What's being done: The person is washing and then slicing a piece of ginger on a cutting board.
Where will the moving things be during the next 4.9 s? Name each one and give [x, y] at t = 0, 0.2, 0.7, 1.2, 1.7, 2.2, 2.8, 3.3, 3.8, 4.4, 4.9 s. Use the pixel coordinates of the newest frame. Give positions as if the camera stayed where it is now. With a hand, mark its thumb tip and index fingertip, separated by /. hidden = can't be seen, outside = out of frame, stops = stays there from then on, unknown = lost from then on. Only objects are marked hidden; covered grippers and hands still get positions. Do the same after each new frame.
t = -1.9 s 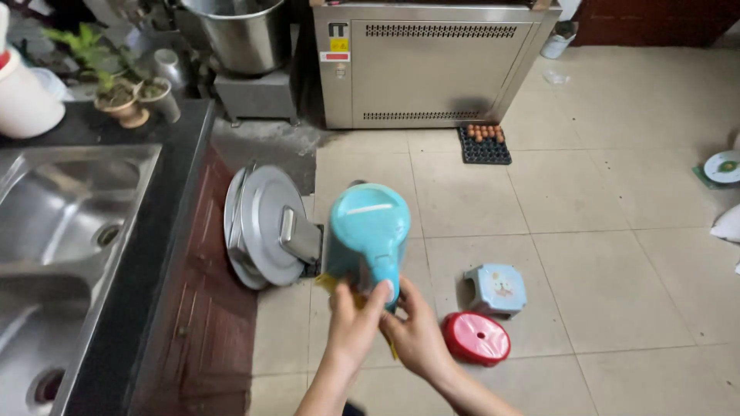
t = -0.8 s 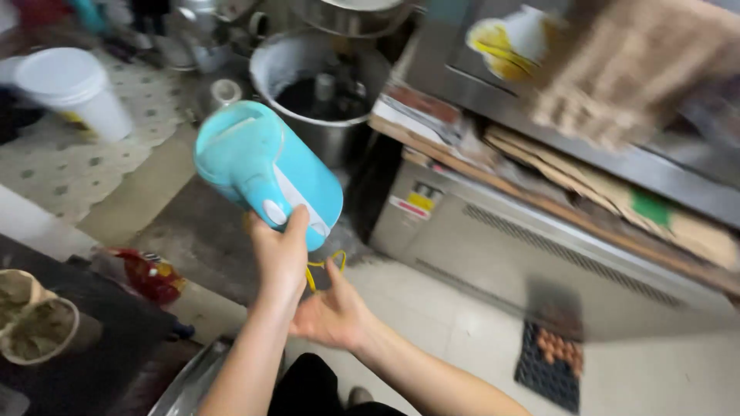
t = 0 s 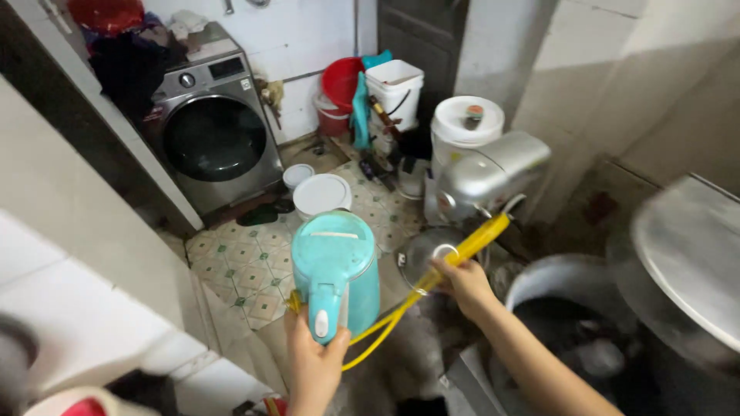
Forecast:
turquoise electric kettle: [335, 272] [313, 208] [274, 124] [213, 49] [191, 4] [186, 8] [190, 15] stops
yellow power cord with orange plug: [428, 281] [369, 184] [231, 62] [182, 22] outside [215, 18] [195, 15] [195, 15] [236, 30] [186, 47] [194, 67]
left hand: [343, 333]/[325, 304] [318, 246]/[302, 227] [263, 137]/[256, 127] [217, 62]/[206, 53] [180, 1]/[187, 4] [195, 2]/[184, 3] [200, 41]/[190, 28] [229, 63]/[235, 59] [226, 20]/[226, 23] outside [155, 2]/outside
right hand: [438, 263]/[439, 267] [372, 156]/[374, 171] [247, 57]/[242, 59] [185, 14]/[185, 15] outside [212, 33]/[213, 31] [228, 66]/[230, 66] [246, 102]/[252, 105] [248, 80]/[249, 83] [236, 64]/[239, 67] [240, 84]/[244, 87]

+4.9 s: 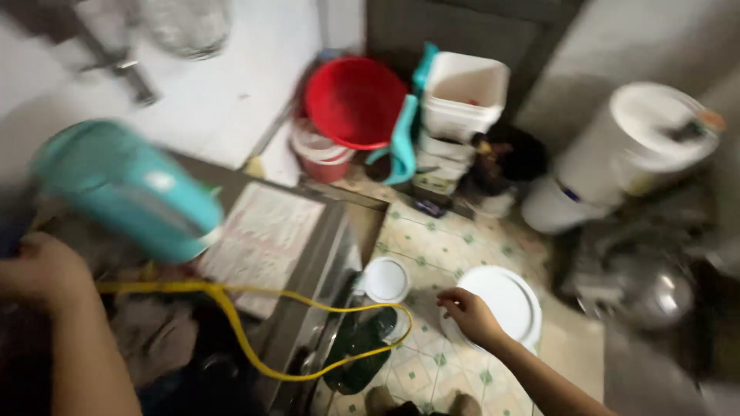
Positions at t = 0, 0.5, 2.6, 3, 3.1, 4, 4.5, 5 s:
left hand: [36, 242]/[0, 243] [635, 319]/[647, 308] unknown
right hand: [448, 304]/[441, 299] [660, 333]/[646, 331] outside unknown

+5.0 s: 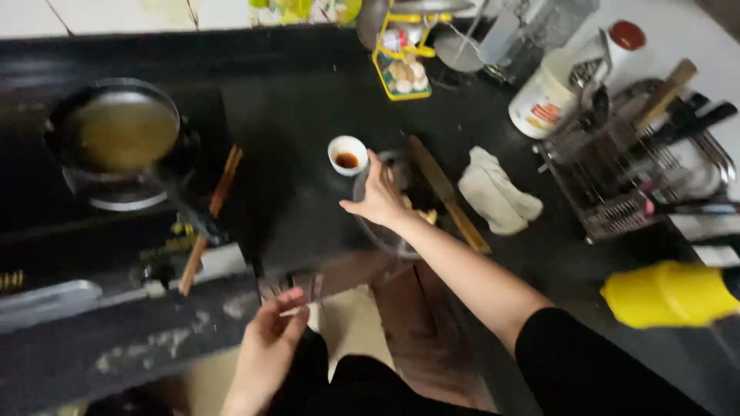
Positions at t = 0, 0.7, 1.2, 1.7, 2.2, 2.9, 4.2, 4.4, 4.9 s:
small white sauce bowl: [347, 155] [340, 118] [343, 57] [355, 56] stops
round dark cutting board: [399, 208] [399, 208] [399, 208] [399, 208] [399, 208] [403, 202] [309, 183] stops
kitchen knife with wooden handle: [445, 192] [445, 192] [445, 192] [445, 192] [445, 192] [457, 174] [359, 156] [373, 151] [386, 154]
large piece of ginger: [398, 207] [398, 207] [398, 207] [398, 207] [398, 207] [374, 208] [290, 191] [288, 197] [288, 197]
pair of small ginger bits: [427, 216] [427, 216] [427, 216] [427, 216] [427, 216] [427, 216] [427, 216] [325, 206] [337, 195]
left hand: [303, 319]/[303, 300] [320, 221]/[314, 209] [323, 222]/[316, 217] [349, 243]/[341, 236] [391, 229]/[388, 225] [383, 220]/[369, 207] [326, 215]/[310, 191] [331, 209]/[321, 197] [358, 181]/[352, 175]
right hand: [346, 205]/[373, 155] [336, 135]/[350, 99] [335, 65]/[362, 49] [335, 73]/[366, 66] [456, 191]/[460, 189] [456, 205]/[464, 203] [375, 202]/[372, 200] [388, 194]/[384, 195] [402, 192]/[400, 198]

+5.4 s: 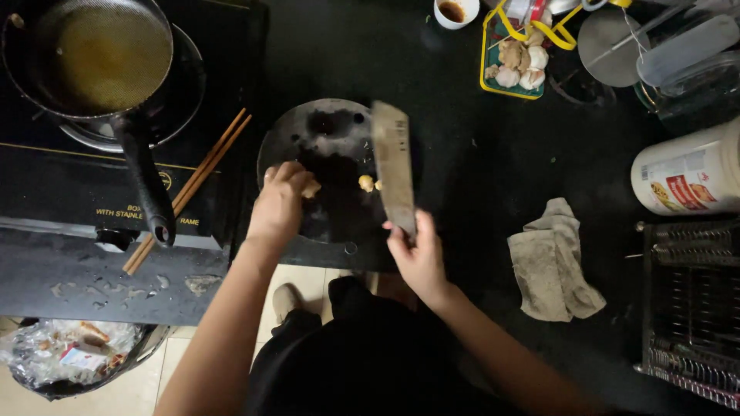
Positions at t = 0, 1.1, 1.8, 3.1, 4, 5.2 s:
kitchen knife with wooden handle: [395, 171] [313, 192] [316, 195] [295, 169] [296, 171] [296, 176]
left hand: [309, 192]/[311, 183] [302, 196]/[298, 193] stops
right hand: [392, 229]/[396, 221] [360, 248]/[348, 223] [365, 249]/[349, 228] [339, 198]/[335, 207] [334, 197]/[334, 210] [335, 206]/[337, 211]

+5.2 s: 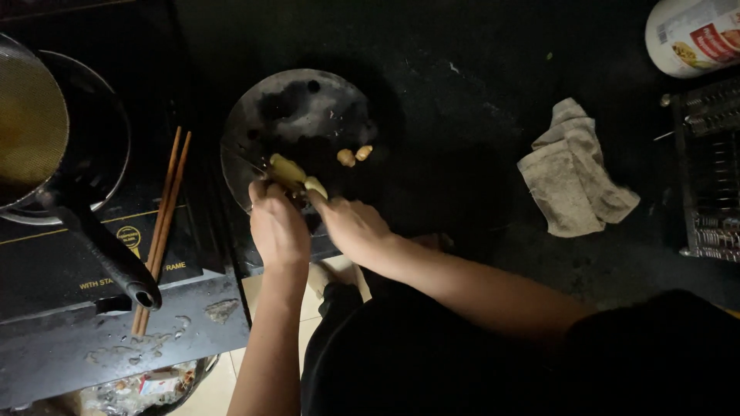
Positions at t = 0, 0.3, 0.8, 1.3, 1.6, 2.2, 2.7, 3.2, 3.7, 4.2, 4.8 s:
kitchen knife with wooden handle: [271, 177] [279, 184] [293, 189] [265, 169] [292, 192] [268, 176] [293, 193] [266, 176] [293, 193] [268, 175] [282, 188]
right hand: [320, 202]/[326, 202] [326, 205]/[330, 210] [361, 228]/[331, 207] [324, 201]/[319, 182] [360, 229]/[343, 213] [314, 194]/[325, 210] [355, 225]/[347, 223] [321, 202]/[324, 203] [359, 228]/[342, 218] [328, 206]/[314, 190] [332, 212]/[329, 214]

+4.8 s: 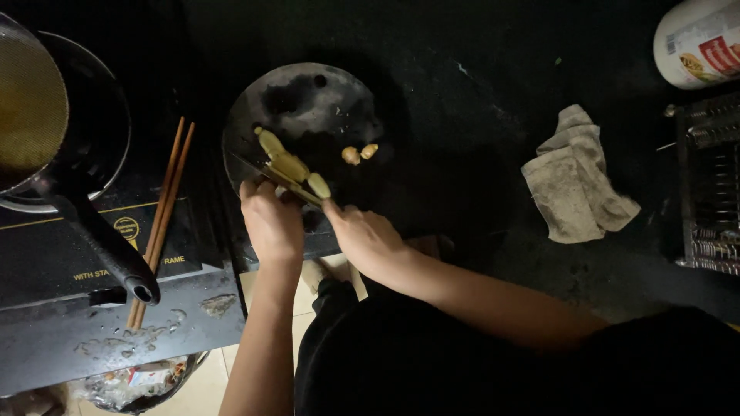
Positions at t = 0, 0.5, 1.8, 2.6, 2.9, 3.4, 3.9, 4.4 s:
kitchen knife with wooden handle: [284, 184] [279, 182] [280, 186] [288, 191] [267, 180] [281, 186] [270, 181] [280, 179]
right hand: [335, 211]/[331, 212] [341, 214]/[329, 204] [350, 222]/[334, 211] [357, 230]/[338, 214] [317, 201]/[320, 203] [348, 220]/[328, 201] [311, 205]/[315, 202] [341, 216]/[331, 203]

